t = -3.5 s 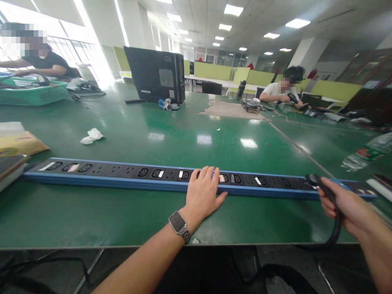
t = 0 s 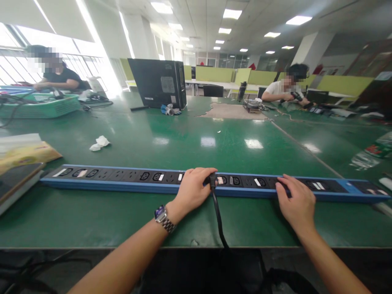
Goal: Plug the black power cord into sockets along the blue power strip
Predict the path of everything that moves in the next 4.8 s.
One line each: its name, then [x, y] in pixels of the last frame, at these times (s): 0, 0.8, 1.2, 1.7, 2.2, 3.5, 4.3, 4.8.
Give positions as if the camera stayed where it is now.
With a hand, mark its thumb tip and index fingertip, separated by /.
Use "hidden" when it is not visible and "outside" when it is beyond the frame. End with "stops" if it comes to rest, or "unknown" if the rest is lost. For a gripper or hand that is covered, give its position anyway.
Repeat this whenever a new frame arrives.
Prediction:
black power cord with plug: [213, 178] [254, 182] [258, 170] [305, 182] [262, 187] [166, 176] [173, 177] [186, 170]
left hand: [214, 182]/[219, 173] [255, 190]/[254, 175] [255, 192]/[240, 170] [259, 195]/[242, 170] [268, 190]/[261, 163] [169, 180]/[180, 167] [177, 181]/[182, 170] [194, 174]/[193, 164]
right hand: [279, 184]/[278, 180] [282, 183]/[278, 180] [260, 169]/[258, 162] [303, 178]/[299, 176] [275, 180]/[272, 167] [269, 185]/[267, 183] stops

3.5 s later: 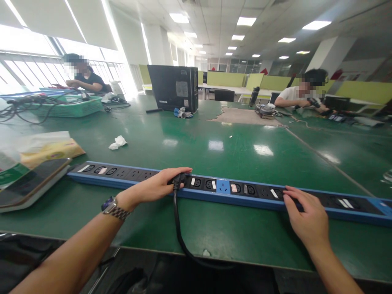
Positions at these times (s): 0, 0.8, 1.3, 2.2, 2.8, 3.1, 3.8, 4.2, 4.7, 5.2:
black power cord with plug: [181, 179] [186, 181] [201, 174] [225, 190] [224, 185] [223, 185] [305, 189] [270, 191] [268, 189] [276, 191]
left hand: [184, 183]/[194, 171] [191, 185]/[196, 174] [209, 179]/[208, 169] [233, 199]/[234, 176] [221, 190]/[220, 179] [219, 195]/[220, 179] [226, 203]/[222, 177] stops
right hand: [287, 197]/[284, 195] [287, 196]/[284, 195] [287, 196]/[284, 194] [287, 197]/[284, 195] [219, 185]/[224, 205] [221, 184]/[217, 200] [303, 181]/[310, 203] [271, 182]/[275, 203] [272, 183]/[276, 203] [278, 185]/[283, 205]

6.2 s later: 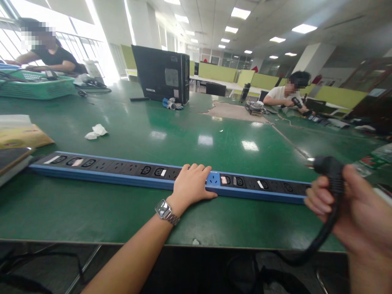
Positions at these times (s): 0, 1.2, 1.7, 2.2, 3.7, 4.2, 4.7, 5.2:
black power cord with plug: [328, 167] [304, 189] [304, 189] [264, 176] [214, 176] [223, 175] [258, 182] [258, 179]
left hand: [216, 196]/[211, 172] [216, 195]/[211, 172] [216, 196]/[212, 172] [233, 206]/[231, 168] [218, 181]/[217, 171] [222, 182]/[228, 166] [240, 190]/[235, 171] [237, 195]/[233, 174]

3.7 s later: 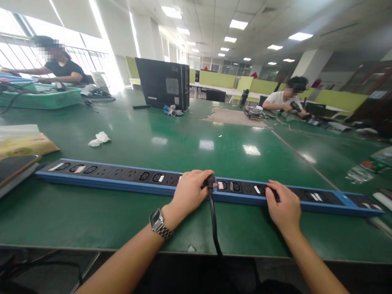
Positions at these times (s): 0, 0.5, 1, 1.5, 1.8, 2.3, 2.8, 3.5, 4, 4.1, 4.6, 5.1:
black power cord with plug: [210, 180] [218, 180] [253, 186] [254, 183] [274, 171] [302, 190] [274, 181] [167, 179] [210, 181] [212, 182] [253, 177] [250, 183]
left hand: [215, 185]/[213, 176] [218, 187]/[223, 170] [236, 194]/[231, 175] [234, 199]/[230, 178] [234, 199]/[231, 178] [234, 199]/[231, 178] [247, 201]/[241, 172] [176, 182]/[175, 173] [216, 186]/[215, 176] [215, 187]/[214, 177] [253, 186]/[250, 154] [233, 200]/[229, 178]
right hand: [268, 189]/[267, 186] [269, 180]/[264, 179] [256, 179]/[253, 183] [249, 180]/[248, 185] [272, 167]/[273, 172] [301, 185]/[304, 191] [274, 182]/[275, 186] [261, 183]/[260, 182] [262, 184]/[259, 183] [262, 184]/[259, 183] [251, 175]/[249, 174] [245, 182]/[247, 187]

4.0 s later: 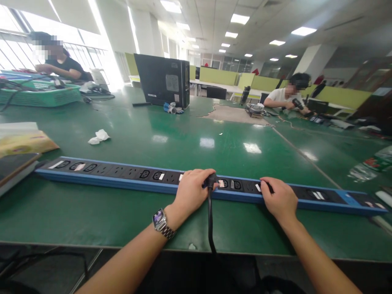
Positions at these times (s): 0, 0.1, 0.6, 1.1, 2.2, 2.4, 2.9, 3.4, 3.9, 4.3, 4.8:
black power cord with plug: [211, 180] [214, 181] [256, 177] [252, 183] [263, 192] [188, 168] [166, 177] [166, 175] [167, 177] [169, 177] [212, 180]
left hand: [218, 185]/[216, 174] [216, 186]/[215, 176] [255, 186]/[253, 154] [235, 199]/[231, 177] [258, 201]/[256, 171] [204, 170]/[197, 159] [173, 181]/[176, 169] [169, 181]/[178, 171] [170, 180]/[178, 170] [176, 178]/[180, 166] [214, 186]/[217, 175]
right hand: [264, 183]/[261, 182] [264, 183]/[261, 182] [253, 174]/[251, 174] [246, 182]/[249, 186] [272, 188]/[274, 189] [271, 172]/[266, 175] [260, 183]/[261, 183] stops

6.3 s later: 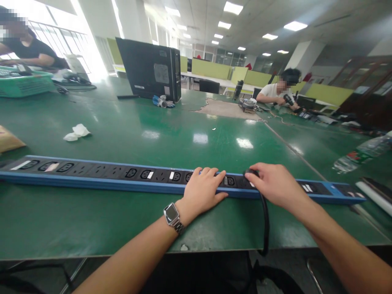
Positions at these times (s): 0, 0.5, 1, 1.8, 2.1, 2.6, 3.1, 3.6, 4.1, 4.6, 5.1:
black power cord with plug: [251, 174] [295, 181] [251, 178] [156, 171] [157, 172] [202, 174] [207, 180] [249, 178] [247, 177] [295, 179] [297, 183]
left hand: [227, 193]/[226, 172] [228, 193]/[226, 172] [242, 197]/[240, 167] [169, 174]/[169, 168] [164, 177]/[168, 166] [212, 178]/[210, 170] [209, 181]/[210, 174] [237, 188]/[239, 157] [223, 192]/[221, 172] stops
right hand: [251, 171]/[252, 171] [294, 181]/[294, 179] unknown

